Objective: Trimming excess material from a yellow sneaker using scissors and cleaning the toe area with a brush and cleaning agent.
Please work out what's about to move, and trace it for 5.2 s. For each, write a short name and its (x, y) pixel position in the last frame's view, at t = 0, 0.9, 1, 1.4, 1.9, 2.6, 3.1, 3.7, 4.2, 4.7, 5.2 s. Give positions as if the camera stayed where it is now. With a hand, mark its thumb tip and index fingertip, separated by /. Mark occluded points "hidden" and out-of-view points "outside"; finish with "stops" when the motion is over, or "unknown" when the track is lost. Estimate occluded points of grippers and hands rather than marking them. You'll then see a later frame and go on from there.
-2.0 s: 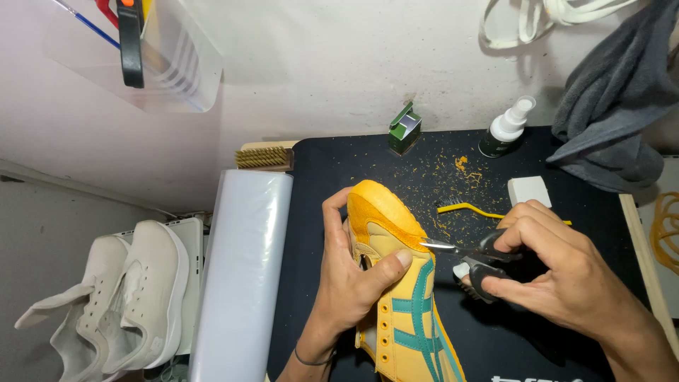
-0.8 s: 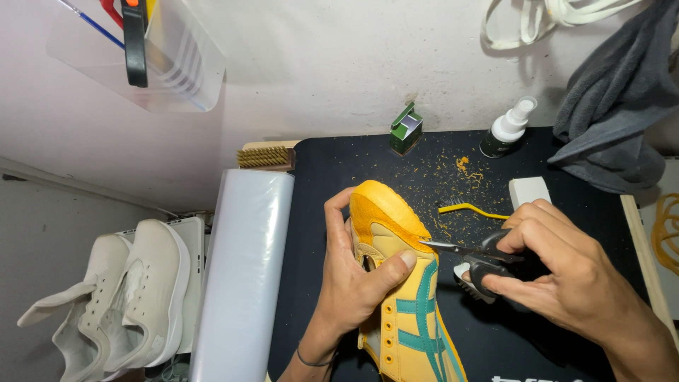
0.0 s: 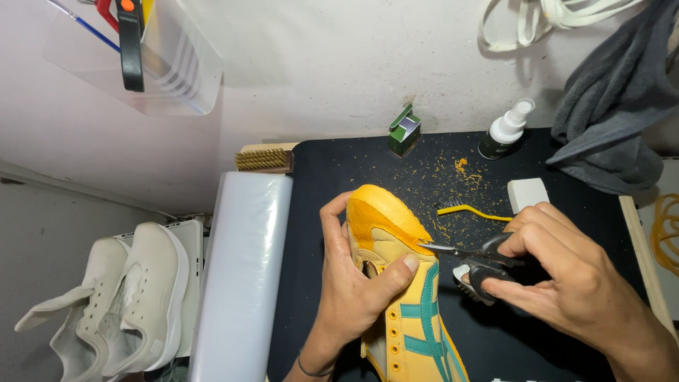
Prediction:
black-handled scissors: (468, 254) (465, 254) (465, 254) (460, 253) (453, 253) (469, 252) (465, 255) (472, 235) (466, 234) (477, 226) (478, 227)
left hand: (414, 260)/(364, 201) (412, 259)/(358, 202) (412, 258)/(357, 204) (410, 256)/(354, 203) (409, 255)/(352, 204) (398, 254)/(357, 201) (399, 255)/(357, 203) (401, 249)/(354, 202) (402, 248)/(354, 208) (400, 249)/(365, 212) (365, 248)/(373, 211)
right hand: (476, 279)/(517, 264) (473, 278)/(508, 267) (473, 278)/(507, 267) (467, 276)/(503, 265) (461, 275)/(497, 264) (481, 282)/(513, 260) (467, 277)/(502, 261) (468, 263)/(504, 248) (462, 269)/(495, 256) (465, 251)/(489, 243) (472, 262)/(501, 247)

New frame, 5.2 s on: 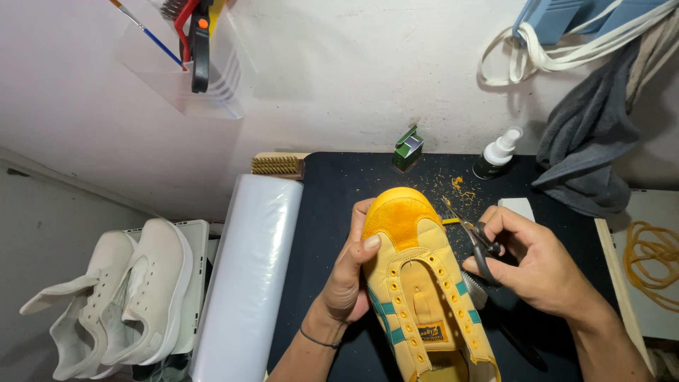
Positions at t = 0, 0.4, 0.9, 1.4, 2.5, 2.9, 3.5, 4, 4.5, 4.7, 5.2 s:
black-handled scissors: (473, 233) (475, 243) (473, 248) (470, 244) (467, 235) (470, 232) (468, 232) (470, 228) (470, 226) stops
left hand: (378, 239)/(384, 211) (363, 221)/(389, 218) (366, 228)/(386, 220) (366, 231)/(388, 221) (366, 230)/(387, 222) (369, 234)/(394, 226) (365, 232)/(387, 222) stops
right hand: (467, 264)/(492, 251) (477, 270)/(509, 257) (481, 273)/(509, 258) (481, 269)/(509, 256) (476, 257)/(515, 246) (490, 250)/(530, 242) (493, 256)/(525, 241) (494, 251)/(527, 235) (491, 250)/(528, 230) (494, 243)/(519, 222) (493, 248)/(526, 225)

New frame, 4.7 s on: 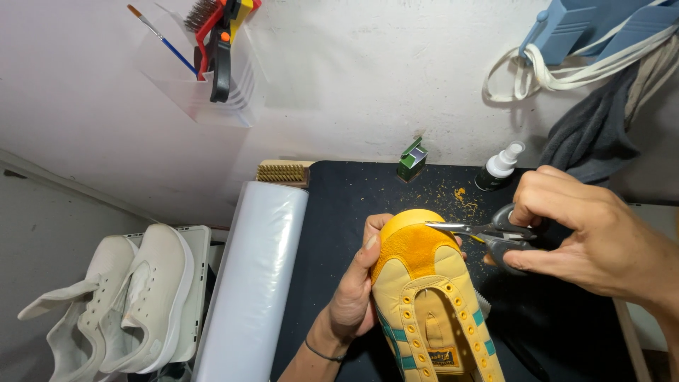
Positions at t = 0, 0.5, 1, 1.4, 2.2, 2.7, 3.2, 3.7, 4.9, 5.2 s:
yellow sneaker with green stripes: (432, 305) (432, 306) (430, 305) (431, 305) (430, 302) (439, 306) (430, 307) (419, 309) (418, 307) (417, 300)
black-handled scissors: (478, 231) (481, 232) (475, 227) (480, 225) (470, 220) (477, 212) (475, 250) (462, 291) (468, 249) (465, 262)
left hand: (378, 240)/(399, 231) (378, 240)/(397, 232) (378, 241)/(397, 232) (378, 240)/(397, 231) (371, 239)/(405, 215) (389, 245)/(404, 202) (385, 245)/(392, 195) (377, 233)/(376, 218) (405, 203)/(412, 204) (411, 206)/(419, 196)
right hand: (503, 252)/(527, 231) (501, 257)/(534, 234) (501, 246)/(527, 227) (506, 251)/(531, 229) (481, 248)/(512, 232) (488, 244)/(518, 225) (471, 287)/(497, 266) (448, 316)/(456, 292) (471, 276)/(492, 254) (478, 281)/(494, 257)

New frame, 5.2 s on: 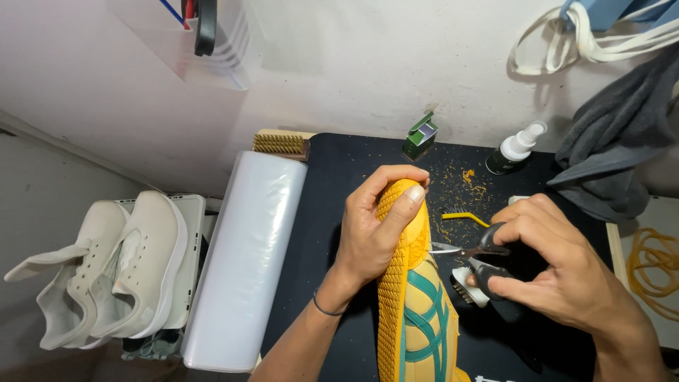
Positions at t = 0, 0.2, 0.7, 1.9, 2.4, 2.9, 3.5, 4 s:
right hand: (482, 274)/(502, 250) (484, 281)/(507, 253) (483, 276)/(502, 256) (491, 275)/(511, 256) (484, 276)/(507, 254) (483, 273)/(504, 254) (490, 281)/(516, 264) (486, 279)/(512, 264)

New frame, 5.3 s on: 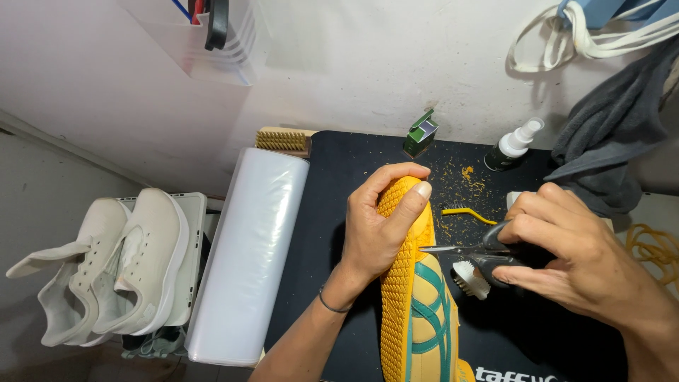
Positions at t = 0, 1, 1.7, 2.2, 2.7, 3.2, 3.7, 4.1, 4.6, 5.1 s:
black-handled scissors: (472, 251) (473, 248) (476, 249) (468, 246) (466, 244) (463, 244) (470, 238) (468, 240) (467, 239) (466, 248)
right hand: (491, 272)/(512, 251) (494, 270)/(512, 245) (497, 272)/(508, 245) (486, 264)/(500, 244) (474, 266)/(497, 244) (475, 264)/(502, 247) (484, 262)/(512, 243) (482, 263)/(509, 248) (475, 259)/(503, 248) (472, 271)/(504, 259)

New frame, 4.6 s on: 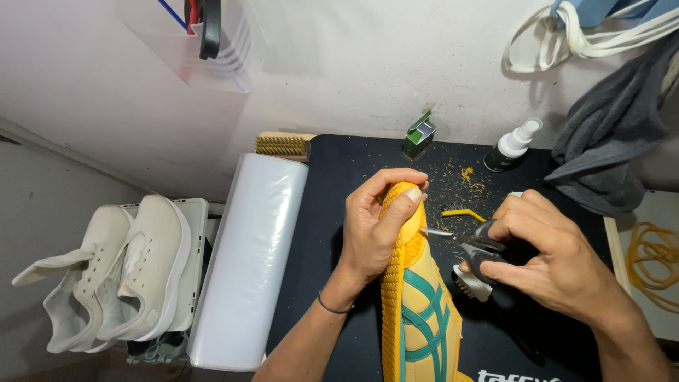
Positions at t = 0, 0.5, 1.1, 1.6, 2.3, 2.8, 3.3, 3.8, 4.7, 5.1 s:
black-handled scissors: (466, 241) (465, 250) (464, 250) (470, 253) (460, 257) (462, 257) (470, 255) (465, 258) stops
right hand: (474, 261)/(502, 250) (472, 274)/(503, 260) (473, 270)/(505, 259) (471, 280)/(510, 263) (460, 278)/(498, 267) (456, 284)/(501, 271) (469, 282)/(509, 274) (476, 284)/(512, 281) (472, 289)/(515, 283) (470, 282)/(510, 279)

